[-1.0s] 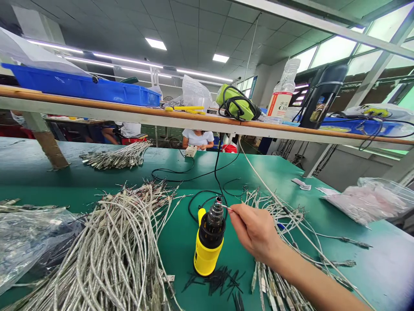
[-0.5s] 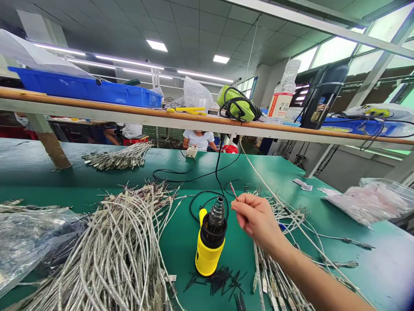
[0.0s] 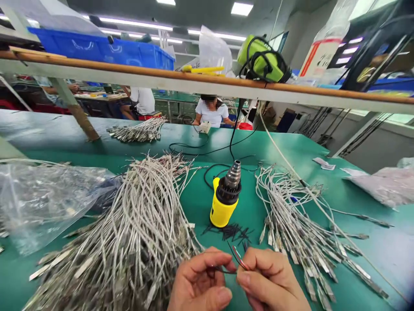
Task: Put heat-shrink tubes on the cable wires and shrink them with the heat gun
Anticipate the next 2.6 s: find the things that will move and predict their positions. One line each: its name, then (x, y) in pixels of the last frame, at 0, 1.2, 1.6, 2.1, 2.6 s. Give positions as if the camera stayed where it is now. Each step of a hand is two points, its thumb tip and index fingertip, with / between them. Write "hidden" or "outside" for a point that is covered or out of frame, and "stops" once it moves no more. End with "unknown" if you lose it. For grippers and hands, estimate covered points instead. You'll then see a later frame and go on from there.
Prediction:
silver braided USB cable: (242, 263) outside outside outside outside
left hand: (226, 303)/(225, 267) outside outside outside outside
right hand: (239, 271)/(246, 294) outside outside outside outside

